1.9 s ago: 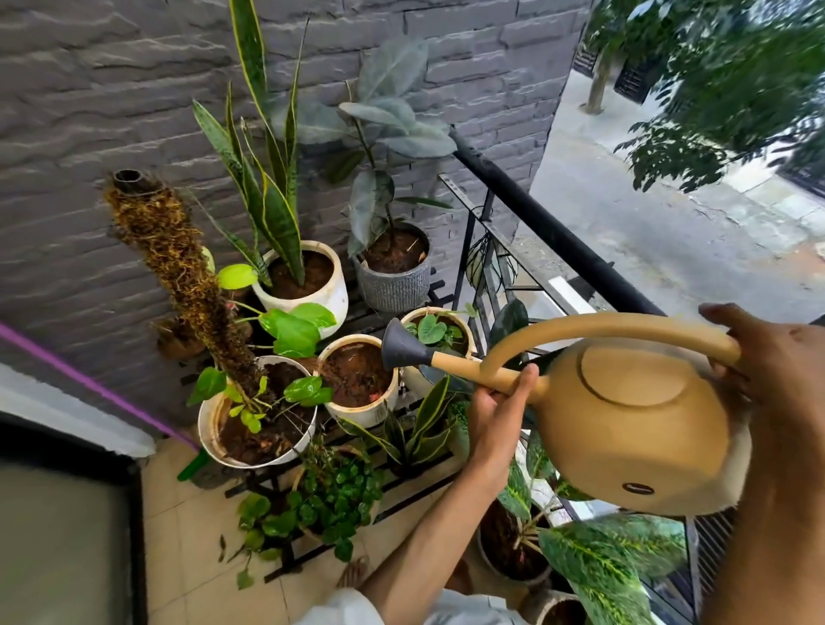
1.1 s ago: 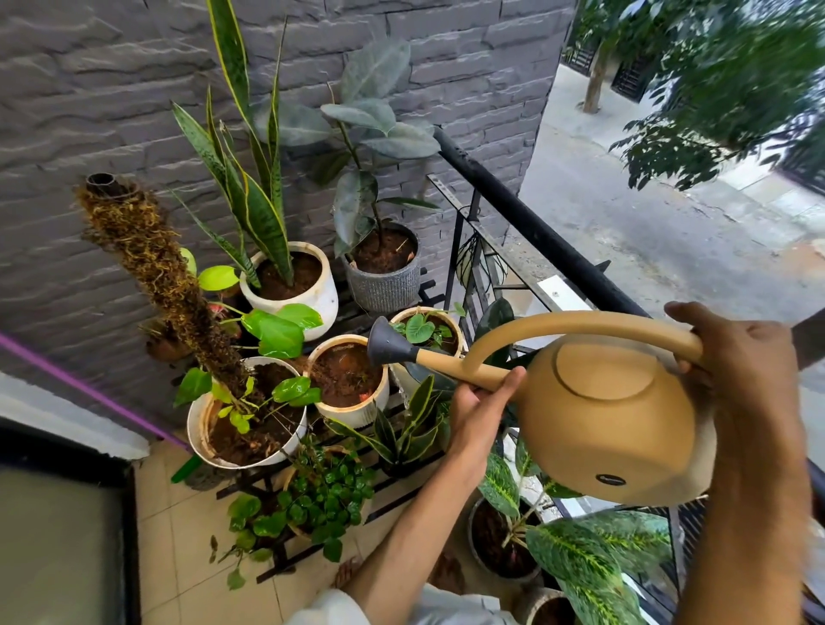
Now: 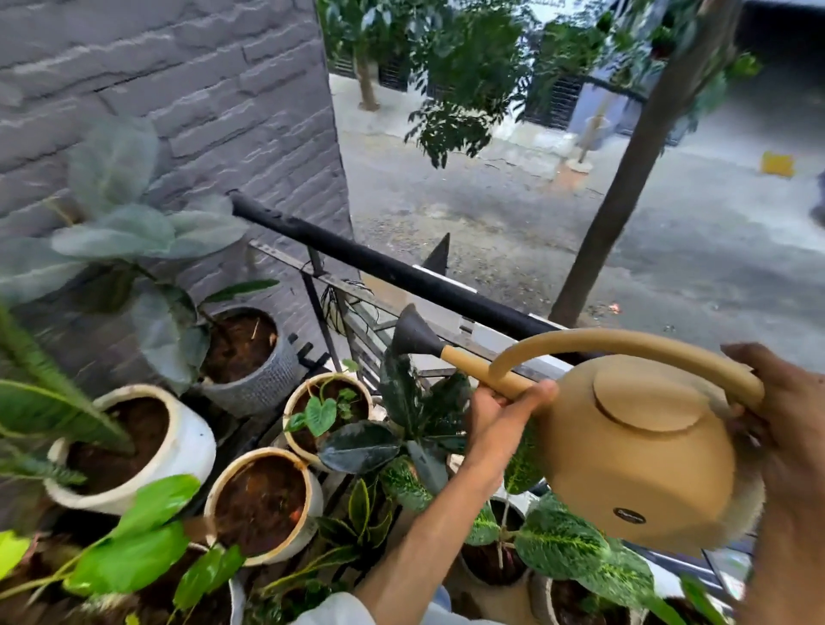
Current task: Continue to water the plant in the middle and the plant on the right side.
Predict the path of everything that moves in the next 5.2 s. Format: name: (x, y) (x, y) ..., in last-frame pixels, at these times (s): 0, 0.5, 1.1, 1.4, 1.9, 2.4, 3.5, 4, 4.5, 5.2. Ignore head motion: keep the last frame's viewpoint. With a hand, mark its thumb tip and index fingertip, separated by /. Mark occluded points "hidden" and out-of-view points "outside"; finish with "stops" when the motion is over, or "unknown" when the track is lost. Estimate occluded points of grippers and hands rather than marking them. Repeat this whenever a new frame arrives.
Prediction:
tan watering can with black nozzle: (634, 436) (578, 400) (552, 416) (543, 438) (509, 439) (615, 441) (696, 477) (715, 483) (688, 467) (645, 460)
left hand: (550, 393)/(526, 387) (508, 351)/(488, 348) (484, 382)/(474, 387) (472, 410)/(462, 413) (443, 411)/(433, 416) (538, 398)/(516, 401) (595, 445)/(568, 449) (617, 445)/(580, 450) (590, 424)/(554, 426) (565, 406)/(545, 408)
right hand: (729, 346)/(738, 390) (670, 313)/(660, 342) (614, 334)/(616, 368) (594, 344)/(597, 382) (554, 349)/(554, 387) (685, 360)/(680, 389) (766, 364)/(773, 417) (801, 368)/(803, 427) (775, 361)/(774, 413) (751, 374)/(743, 406)

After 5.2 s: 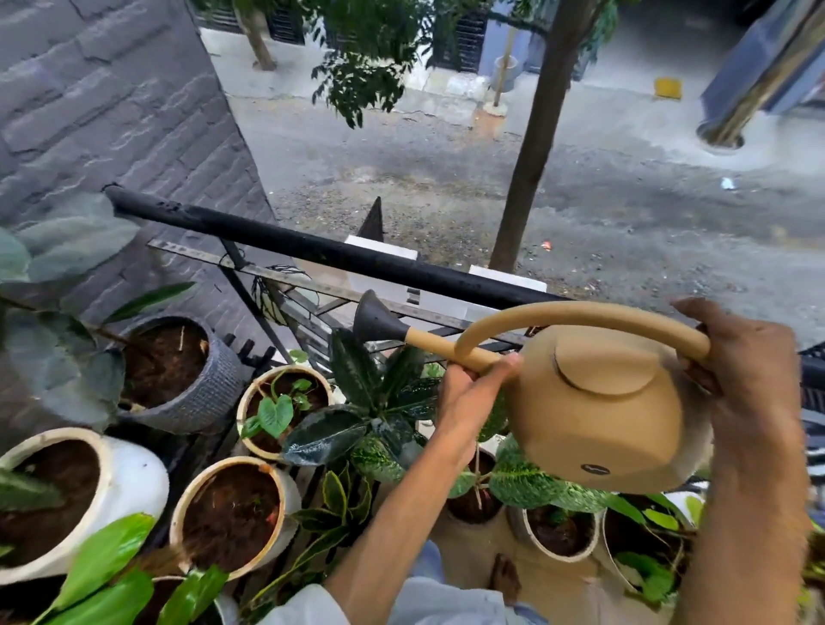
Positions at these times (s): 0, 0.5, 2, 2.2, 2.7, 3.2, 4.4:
tan watering can with black nozzle: (597, 396) (715, 440) outside outside outside outside outside
left hand: (518, 359)/(500, 364) (623, 401)/(587, 395) (719, 461)/(702, 457) (724, 474)/(693, 470) (732, 500)/(707, 495) (730, 522)/(698, 514) (802, 529)/(739, 510)
right hand: (678, 298)/(675, 329) outside outside outside outside outside outside

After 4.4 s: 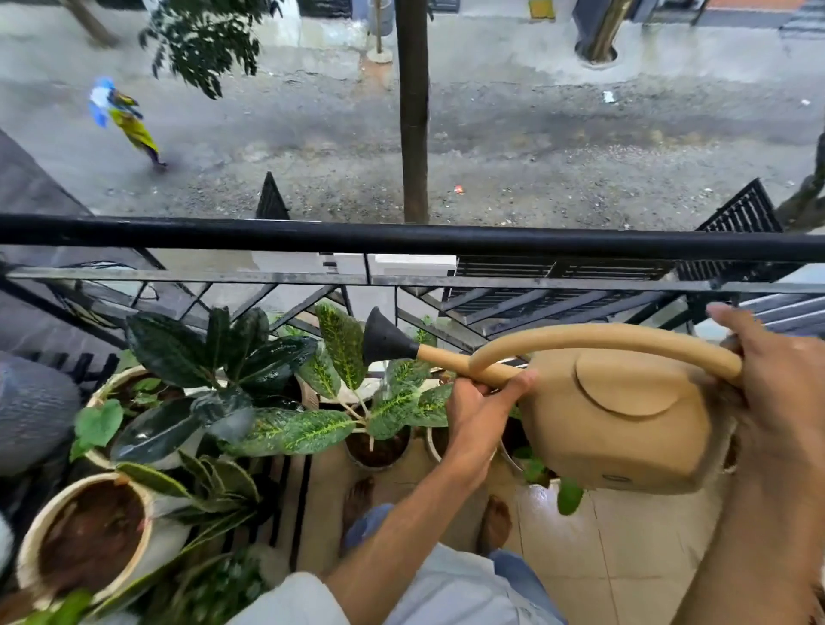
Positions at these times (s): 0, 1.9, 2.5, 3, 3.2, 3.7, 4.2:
tan watering can with black nozzle: (620, 411) (814, 426) outside outside outside outside outside
left hand: (535, 380)/(507, 380) (713, 396)/(661, 397) outside/(770, 415) outside outside outside outside
right hand: (717, 301)/(719, 361) outside outside outside outside outside outside

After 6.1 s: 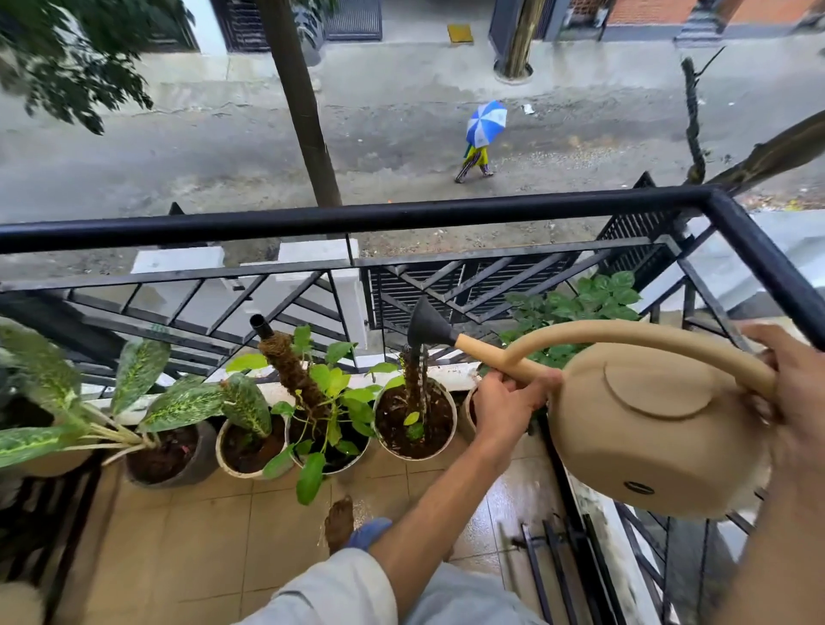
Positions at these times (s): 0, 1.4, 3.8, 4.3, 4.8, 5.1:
tan watering can with black nozzle: (650, 417) (622, 368) hidden (573, 497) (578, 501) (566, 508)
left hand: (560, 378)/(535, 374) (551, 341)/(532, 334) unknown
right hand: (749, 313)/(753, 355) (702, 310)/(702, 342) unknown

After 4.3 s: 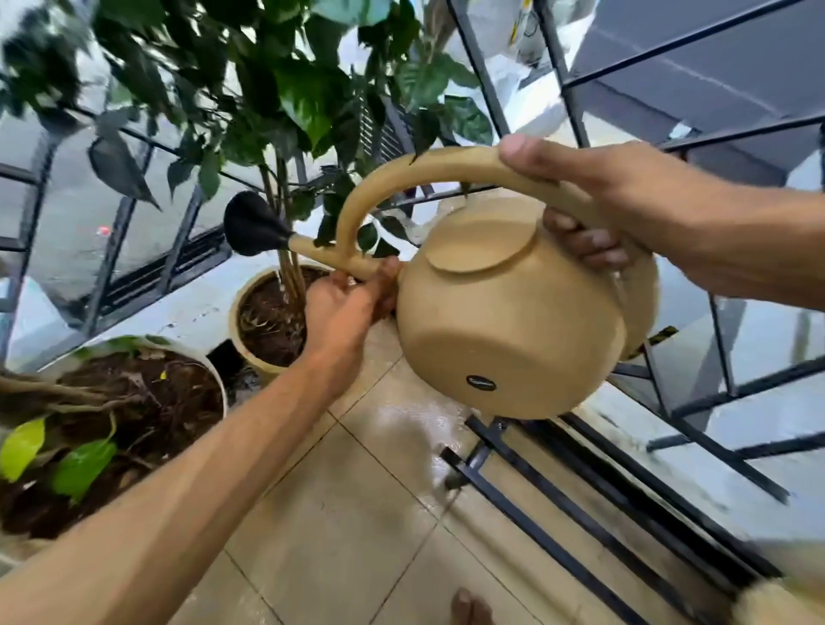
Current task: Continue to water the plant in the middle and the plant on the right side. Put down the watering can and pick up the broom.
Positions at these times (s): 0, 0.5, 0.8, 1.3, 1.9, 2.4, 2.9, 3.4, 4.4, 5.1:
tan watering can with black nozzle: (490, 286) (506, 286) (488, 343) (533, 428) (587, 427) (637, 453) (637, 453) hidden hidden hidden
left hand: (393, 266)/(391, 272) (392, 270)/(390, 272) (395, 304)/(389, 302) (474, 372)/(470, 352) (531, 364)/(529, 356) outside/(775, 20) unknown
right hand: (499, 129)/(570, 233) (507, 117)/(575, 228) (511, 320)/(564, 344) (596, 471)/(621, 482) (641, 474)/(647, 472) unknown

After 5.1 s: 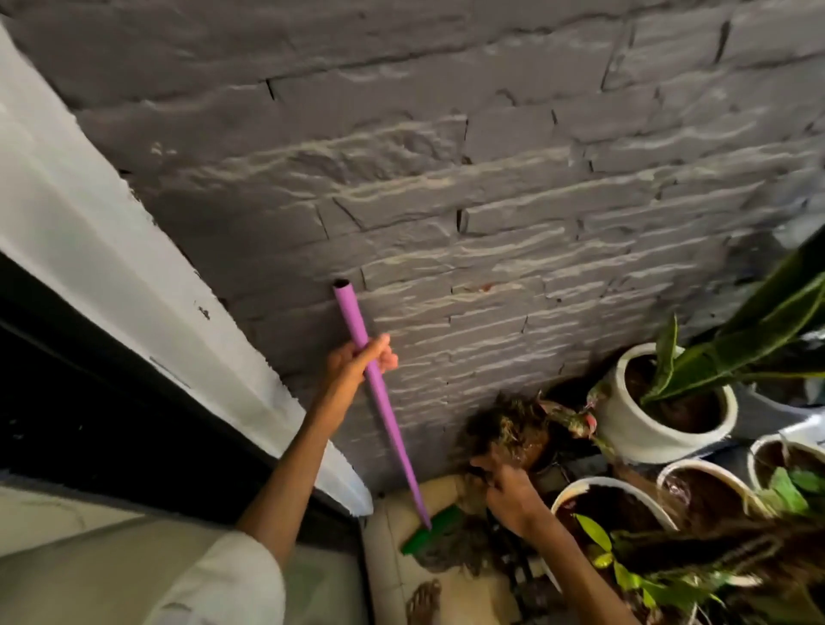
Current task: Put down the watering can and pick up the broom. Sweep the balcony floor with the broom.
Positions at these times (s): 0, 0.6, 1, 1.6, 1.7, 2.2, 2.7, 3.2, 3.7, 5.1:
mop-style broom with purple handle and green head: (385, 410) outside outside hidden hidden outside hidden hidden outside hidden
left hand: (388, 341)/(390, 355) outside unknown
right hand: (477, 483)/(473, 468) outside outside outside outside outside outside outside outside outside

